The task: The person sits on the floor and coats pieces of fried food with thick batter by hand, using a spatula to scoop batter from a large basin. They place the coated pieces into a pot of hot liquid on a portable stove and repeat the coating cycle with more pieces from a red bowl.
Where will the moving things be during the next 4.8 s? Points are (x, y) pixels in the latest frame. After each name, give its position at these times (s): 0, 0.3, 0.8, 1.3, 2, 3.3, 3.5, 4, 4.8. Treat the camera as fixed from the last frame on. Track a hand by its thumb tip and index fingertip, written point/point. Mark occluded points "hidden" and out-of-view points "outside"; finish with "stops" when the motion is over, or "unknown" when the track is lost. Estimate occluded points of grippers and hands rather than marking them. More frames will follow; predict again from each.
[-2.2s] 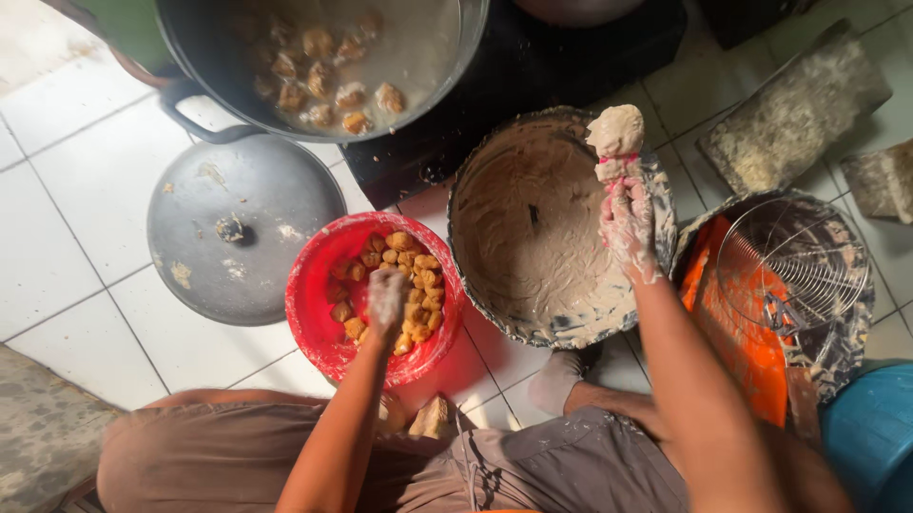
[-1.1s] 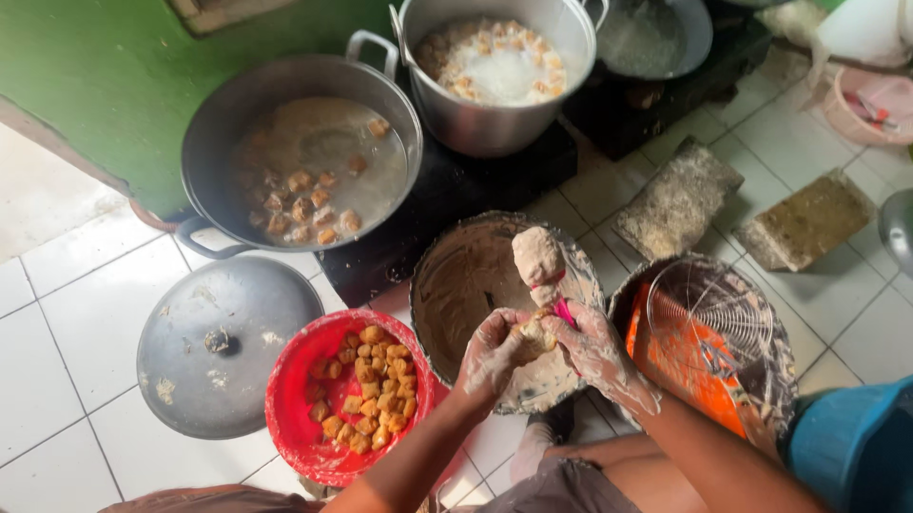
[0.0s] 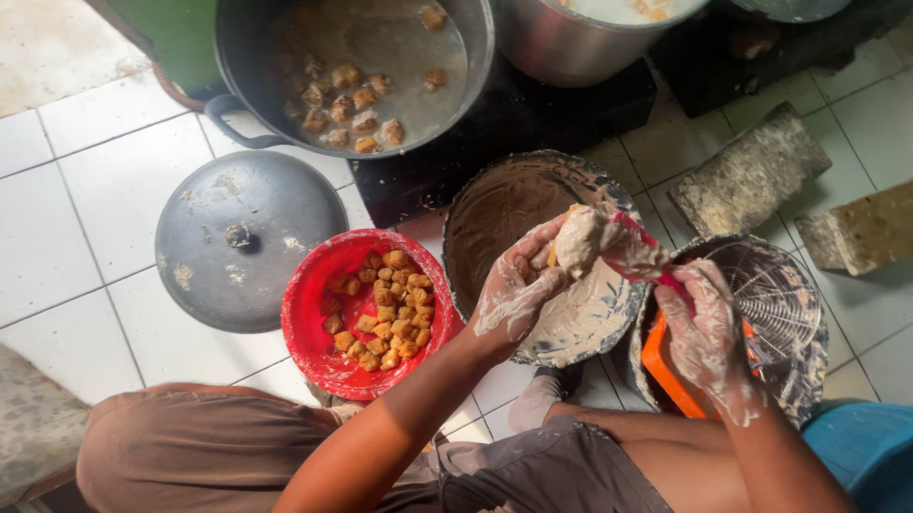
pink spatula: (642, 261) (628, 270) (603, 286) (607, 285) (569, 299) (611, 191) (644, 222) (621, 268) (630, 266)
golden fried food piece: (569, 245) (574, 257) (548, 223) (375, 127) hidden hidden hidden hidden hidden
golden fried food piece: hidden hidden hidden hidden hidden hidden hidden (563, 286) (582, 310)
left hand: (567, 270)/(574, 218) (571, 292)/(575, 229) (570, 253)/(543, 186) (399, 133)/(360, 64) (389, 341)/(361, 313) (408, 329)/(391, 313) (409, 314)/(397, 303) (551, 302)/(534, 297) (574, 308)/(589, 311)
right hand: (660, 287)/(663, 283) (640, 298)/(631, 289) (621, 312)/(611, 309) (635, 316)/(634, 311) (566, 289)/(559, 292) (629, 195)/(617, 216) (663, 246)/(653, 254) (594, 327)/(609, 308) (614, 311)/(615, 304)

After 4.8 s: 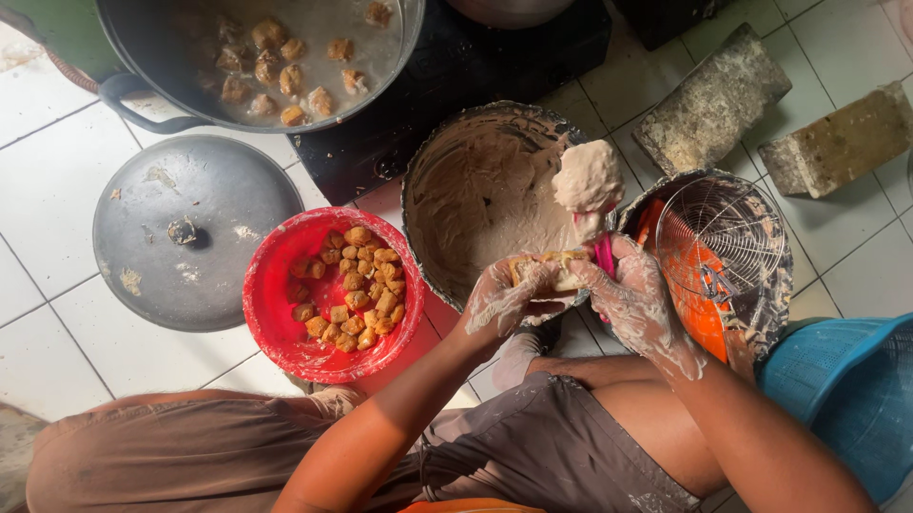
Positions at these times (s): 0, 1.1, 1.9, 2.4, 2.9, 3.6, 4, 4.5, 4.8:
pink spatula: (593, 217) (605, 228) (595, 223) (679, 191) (674, 200) (702, 190) (669, 195) (683, 195) (720, 192)
golden fried food piece: (549, 266) (550, 227) (548, 217) (536, 212) (558, 229) (541, 218) (552, 225) (545, 219) (511, 201)
left hand: (541, 266)/(557, 267) (542, 273)/(548, 204) (554, 249)/(543, 185) (552, 247)/(537, 181) (574, 261)/(563, 198) (555, 243)/(549, 189) (567, 253)/(558, 196) (560, 246)/(552, 188) (527, 228)/(514, 175)
right hand: (581, 264)/(582, 257) (620, 264)/(610, 255) (619, 275)/(601, 277) (604, 258)/(604, 240) (589, 251)/(588, 244) (611, 253)/(611, 244) (592, 258)/(590, 253) (605, 262)/(604, 262) (633, 261)/(632, 258)

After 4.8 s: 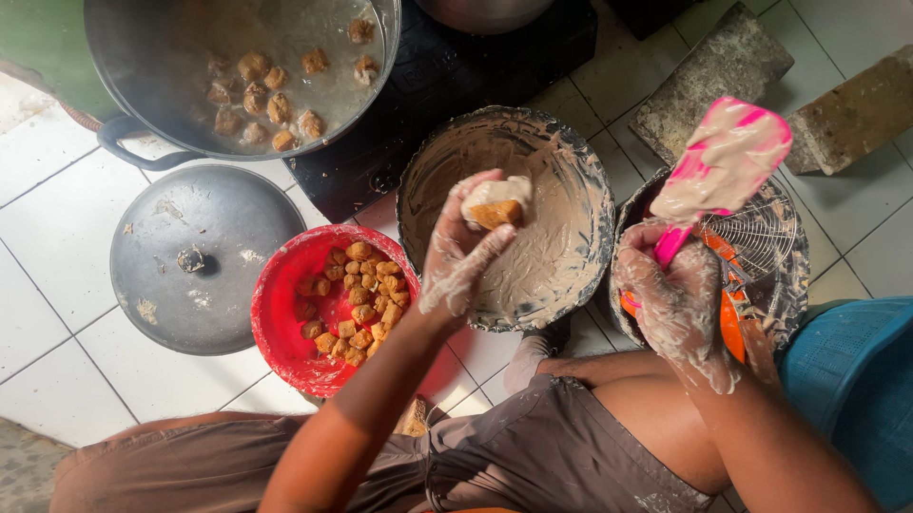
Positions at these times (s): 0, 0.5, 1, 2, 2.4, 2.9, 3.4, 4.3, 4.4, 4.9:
pink spatula: (709, 182) (699, 186) (571, 244) (464, 253) (435, 250) (510, 168) (588, 180) (584, 204) (592, 208) (598, 201)
golden fried food piece: (496, 208) (299, 129) hidden hidden hidden hidden hidden hidden hidden hidden
golden fried food piece: hidden hidden hidden hidden hidden (413, 261) (570, 238) (562, 230) (556, 234) (506, 210)
left hand: (514, 234)/(498, 182) (324, 134)/(266, 86) (379, 296)/(343, 268) (376, 369)/(371, 363) (364, 343)/(357, 340) (392, 251)/(399, 247) (559, 262)/(563, 260) (550, 238)/(547, 202) (541, 226)/(562, 193) (516, 227)/(512, 155)
right hand: (626, 259)/(626, 256) (627, 250)/(627, 239) (590, 243)/(589, 239) (469, 267)/(462, 253) (440, 270)/(431, 268) (519, 199)/(524, 204) (581, 239)/(576, 226) (596, 250)/(586, 249) (596, 248)/(594, 245) (607, 242)/(605, 237)

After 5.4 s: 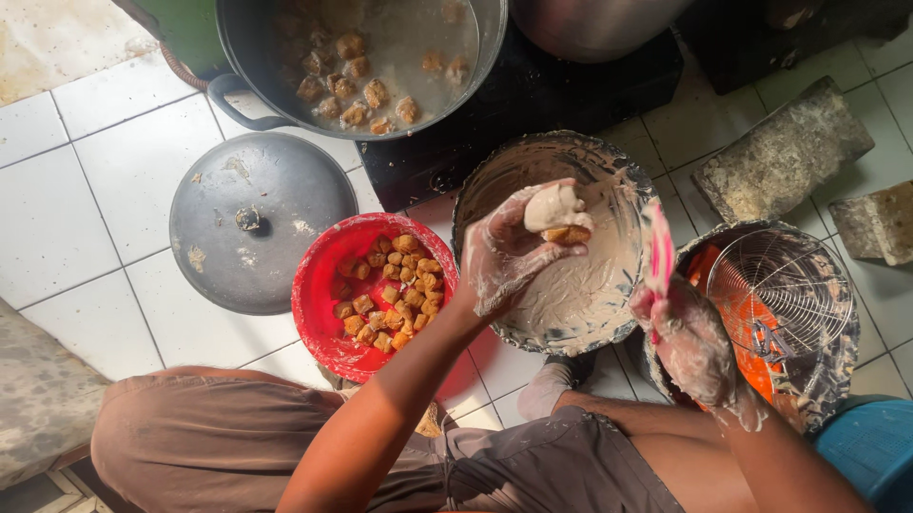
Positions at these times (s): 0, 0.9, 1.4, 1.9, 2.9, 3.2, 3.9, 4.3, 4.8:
pink spatula: (659, 264) (542, 282) (642, 252) (638, 260) (566, 258) (549, 238) (570, 171) (647, 235) (656, 236)
golden fried food piece: (561, 221) (528, 217) (398, 99) hidden hidden hidden hidden hidden hidden
golden fried food piece: hidden hidden hidden hidden hidden hidden (431, 274) (486, 284) (596, 305)
left hand: (580, 252)/(570, 185) (535, 248)/(527, 194) (409, 115)/(403, 84) (423, 119)/(421, 36) (353, 334)/(361, 313) (345, 320)/(339, 315) (431, 275)/(441, 280) (602, 303)/(607, 331) (599, 313)/(598, 307)
right hand: (657, 304)/(638, 299) (563, 311)/(551, 315) (653, 286)/(634, 297) (652, 293)/(630, 303) (560, 265)/(555, 266) (549, 233)/(544, 233) (581, 196)/(577, 205) (624, 298)/(635, 262) (620, 305)/(636, 271)

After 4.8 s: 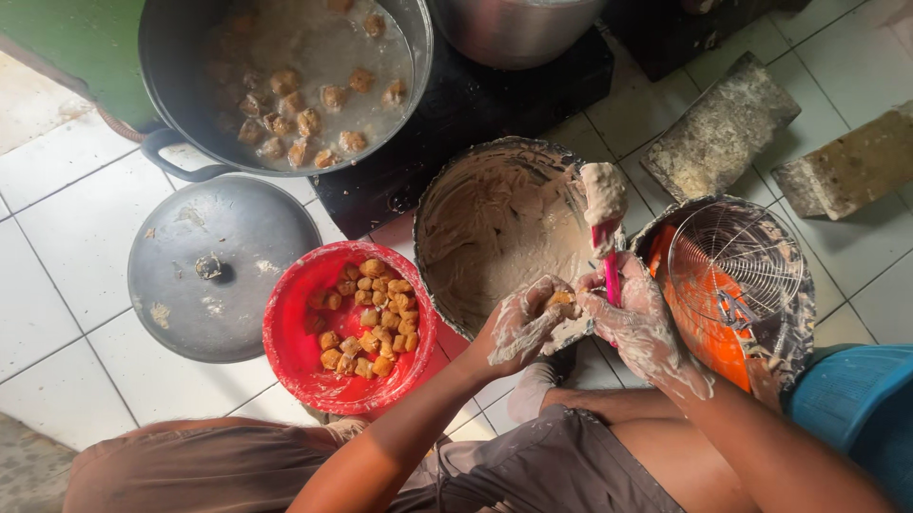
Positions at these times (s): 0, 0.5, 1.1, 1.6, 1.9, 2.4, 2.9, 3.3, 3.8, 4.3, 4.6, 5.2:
pink spatula: (606, 228) (602, 219) (601, 231) (589, 242) (610, 264) (590, 261) (506, 306) (480, 308) (556, 250) (564, 268) (552, 291) (564, 283)
golden fried food piece: (561, 302) (542, 270) (545, 274) (565, 259) (550, 251) (525, 243) (428, 259) (421, 261) (512, 261) (505, 262) (492, 264) (381, 162)
left hand: (564, 310)/(564, 303) (547, 265)/(543, 265) (549, 265)/(556, 269) (553, 274)/(554, 240) (522, 259)/(546, 229) (497, 253)/(515, 221) (409, 268)/(428, 246) (402, 271)/(422, 249) (488, 273)/(504, 248) (500, 312)/(509, 244) (510, 291)/(498, 243) (389, 184)/(362, 147)
right hand: (583, 299)/(593, 264) (576, 291)/(597, 259) (594, 286)/(610, 276) (598, 292)/(587, 293) (626, 300)/(624, 289) (608, 289)/(605, 283) (540, 310)/(528, 299) (503, 315)/(494, 311) (588, 301)/(568, 300) (594, 303)/(585, 294) (587, 322)/(571, 313) (601, 311)/(598, 301)

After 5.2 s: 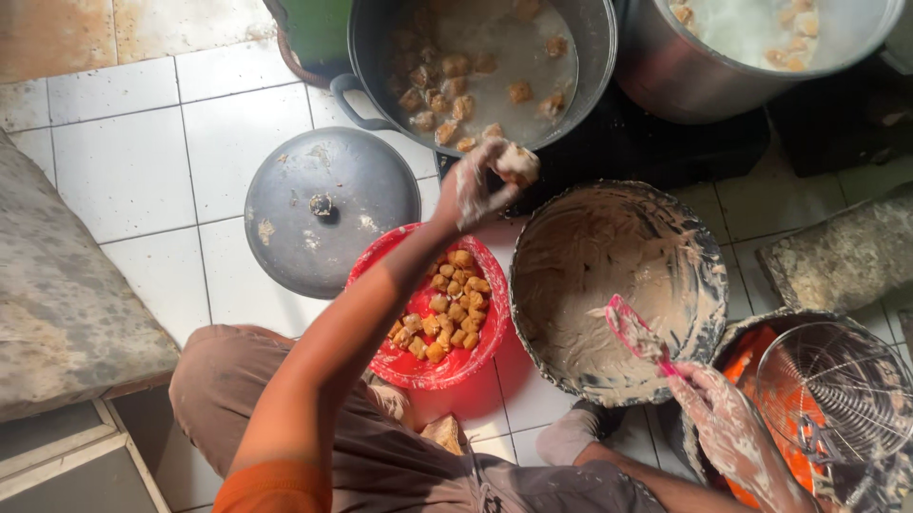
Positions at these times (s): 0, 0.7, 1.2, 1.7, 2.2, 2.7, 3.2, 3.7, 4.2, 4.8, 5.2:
pink spatula: (645, 342) (629, 326) (554, 357) (538, 329) (537, 309) (547, 264) (662, 277) (689, 298) (693, 315) (718, 317) (696, 306)
golden fried food piece: hidden hidden hidden hidden hidden hidden (606, 337) (621, 294) (670, 304) (664, 290) (628, 276)
left hand: (516, 188)/(505, 147) (447, 287)/(445, 253) (413, 347)/(403, 337) (413, 342)/(410, 321) (417, 309)/(414, 316) (439, 311)/(434, 290) (622, 341)/(614, 344) (614, 283)/(613, 290) (661, 318)/(665, 284) (653, 329)/(666, 261) (631, 313)/(626, 265)
right hand: (678, 384)/(674, 373) (655, 360)/(657, 344) (566, 363)/(551, 351) (551, 344)/(544, 333) (535, 317)/(531, 320) (544, 273)/(539, 275) (636, 332)/(655, 316) (692, 340)/(688, 347) (692, 362)/(684, 351) (725, 358)/(719, 335) (704, 360)/(679, 357)

